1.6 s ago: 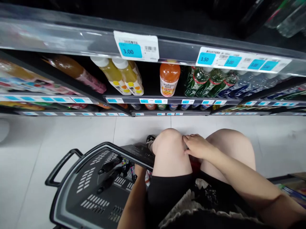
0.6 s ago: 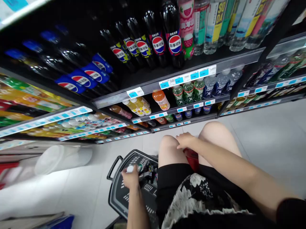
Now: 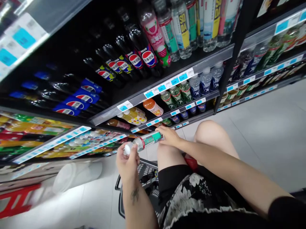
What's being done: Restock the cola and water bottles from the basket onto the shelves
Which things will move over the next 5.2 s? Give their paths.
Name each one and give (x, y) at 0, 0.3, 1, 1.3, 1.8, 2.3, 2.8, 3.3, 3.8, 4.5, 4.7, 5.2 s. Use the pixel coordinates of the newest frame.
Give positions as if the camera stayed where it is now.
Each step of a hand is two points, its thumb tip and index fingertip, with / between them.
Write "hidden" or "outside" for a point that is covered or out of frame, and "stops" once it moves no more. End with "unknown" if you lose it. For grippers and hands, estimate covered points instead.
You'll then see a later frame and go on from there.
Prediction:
clear water bottle with green and red label: (145, 141) (148, 143) (165, 127) (168, 124) (171, 123) (162, 121) outside outside outside outside outside outside
left hand: (138, 145)/(130, 145) (135, 143)/(132, 144) (170, 134)/(144, 125) (172, 133)/(148, 123) (175, 132)/(151, 123) (166, 119)/(161, 120) (198, 46)/(182, 42) (200, 40)/(186, 33) (200, 51)/(188, 38) (201, 48)/(191, 46) (201, 47)/(190, 48) (200, 42)/(189, 36)
right hand: (159, 141)/(155, 131) (162, 144)/(161, 134) (165, 144)/(170, 131) (166, 142)/(172, 131) (167, 139)/(172, 129) (169, 136)/(168, 119) (145, 147)/(136, 150) (149, 129)/(145, 122) unknown

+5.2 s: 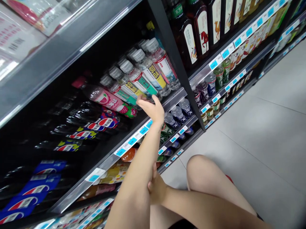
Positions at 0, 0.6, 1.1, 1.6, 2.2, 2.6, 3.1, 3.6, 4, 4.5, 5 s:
left hand: (154, 95)/(143, 93) (163, 57)/(157, 39) (159, 62)/(156, 44) (158, 62)/(156, 44) (143, 61)/(144, 49) (154, 45)/(152, 37) (134, 43)/(132, 40) (135, 63)/(132, 63) (119, 72)/(116, 70) (123, 74)/(115, 71) (117, 78)/(107, 79)
right hand: (136, 199)/(134, 182) (122, 207)/(107, 199) (127, 199)/(115, 190) (127, 201)/(117, 189) (127, 206)/(117, 195) (126, 204)/(116, 195) (135, 192)/(125, 179) (139, 193)/(129, 180) stops

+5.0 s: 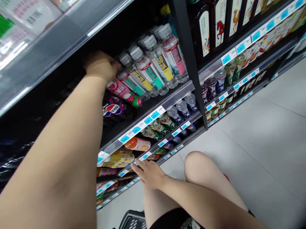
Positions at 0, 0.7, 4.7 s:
left hand: (127, 64)/(116, 65) (123, 73)/(116, 63) unknown
right hand: (139, 178)/(132, 164) (140, 180)/(133, 167) (171, 199)/(171, 174)

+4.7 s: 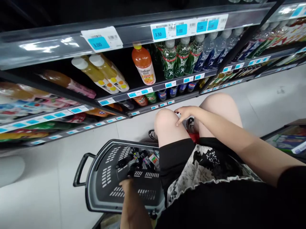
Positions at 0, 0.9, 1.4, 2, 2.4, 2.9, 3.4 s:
black Pepsi bottle with lime label: hidden (138, 172) (135, 132) (165, 98) (175, 104) (164, 101) (165, 102)
right hand: (177, 127)/(173, 113) (170, 127)/(174, 119) (165, 127)/(155, 105) (174, 110)/(171, 95) (188, 121)/(179, 118) (174, 119)/(174, 106) (175, 119)/(175, 106)

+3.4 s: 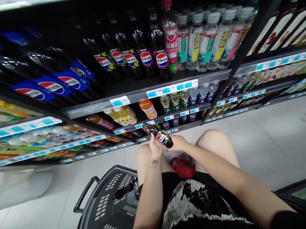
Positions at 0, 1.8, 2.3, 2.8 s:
black Pepsi bottle with lime label: (159, 135) (135, 124) (201, 75) (177, 24)
left hand: (152, 132)/(159, 129) (157, 125)/(143, 122) (206, 84)/(208, 53) (194, 47)/(170, 0)
right hand: (167, 152)/(169, 138) (168, 150)/(165, 137) (174, 143)/(170, 135) (175, 139)/(174, 132)

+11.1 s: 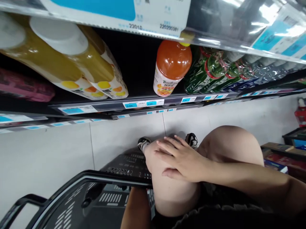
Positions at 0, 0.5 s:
right hand: (162, 175)/(154, 154) (167, 169)/(162, 151)

